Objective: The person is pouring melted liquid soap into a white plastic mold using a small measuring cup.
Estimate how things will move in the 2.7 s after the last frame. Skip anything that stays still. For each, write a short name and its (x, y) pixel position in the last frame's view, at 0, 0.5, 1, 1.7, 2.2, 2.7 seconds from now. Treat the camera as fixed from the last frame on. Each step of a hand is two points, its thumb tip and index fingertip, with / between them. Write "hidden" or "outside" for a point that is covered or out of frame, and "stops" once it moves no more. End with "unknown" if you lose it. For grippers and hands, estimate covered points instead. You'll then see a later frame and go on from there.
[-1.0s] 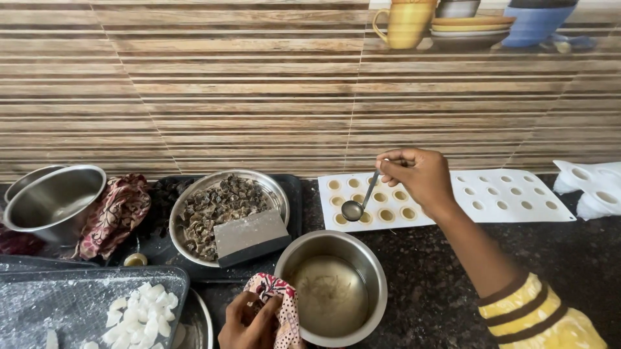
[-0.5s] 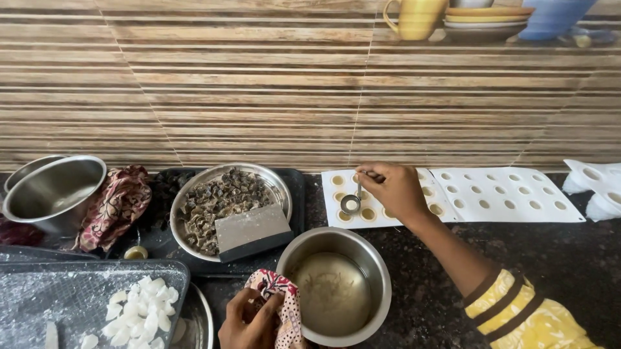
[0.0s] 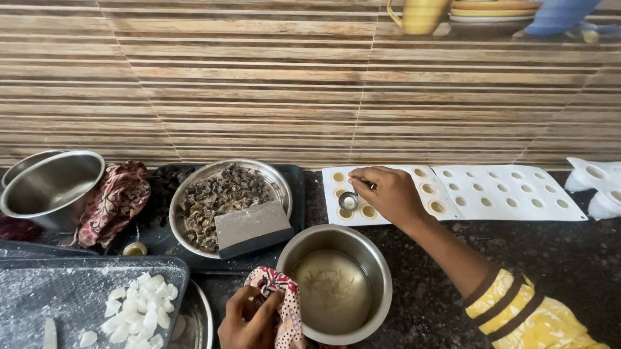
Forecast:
small metal measuring spoon: (351, 198) (354, 198) (357, 245) (376, 287) (390, 286) (446, 322)
steel pot of melted soap: (335, 284) (334, 283) (333, 277) (333, 272) (364, 277) (436, 329)
red and pink dotted patterned cloth: (281, 304) (279, 306) (286, 319) (301, 342) outside outside
left hand: (278, 307)/(279, 293) (270, 300)/(270, 285) (270, 291)/(262, 281) (290, 287)/(265, 282) (333, 304)/(315, 293) (388, 334)/(375, 318)
right hand: (353, 183)/(354, 176) (369, 178)/(369, 174) (409, 214)/(405, 207) (398, 275)/(397, 261) (415, 268)/(412, 255) (487, 308)/(485, 290)

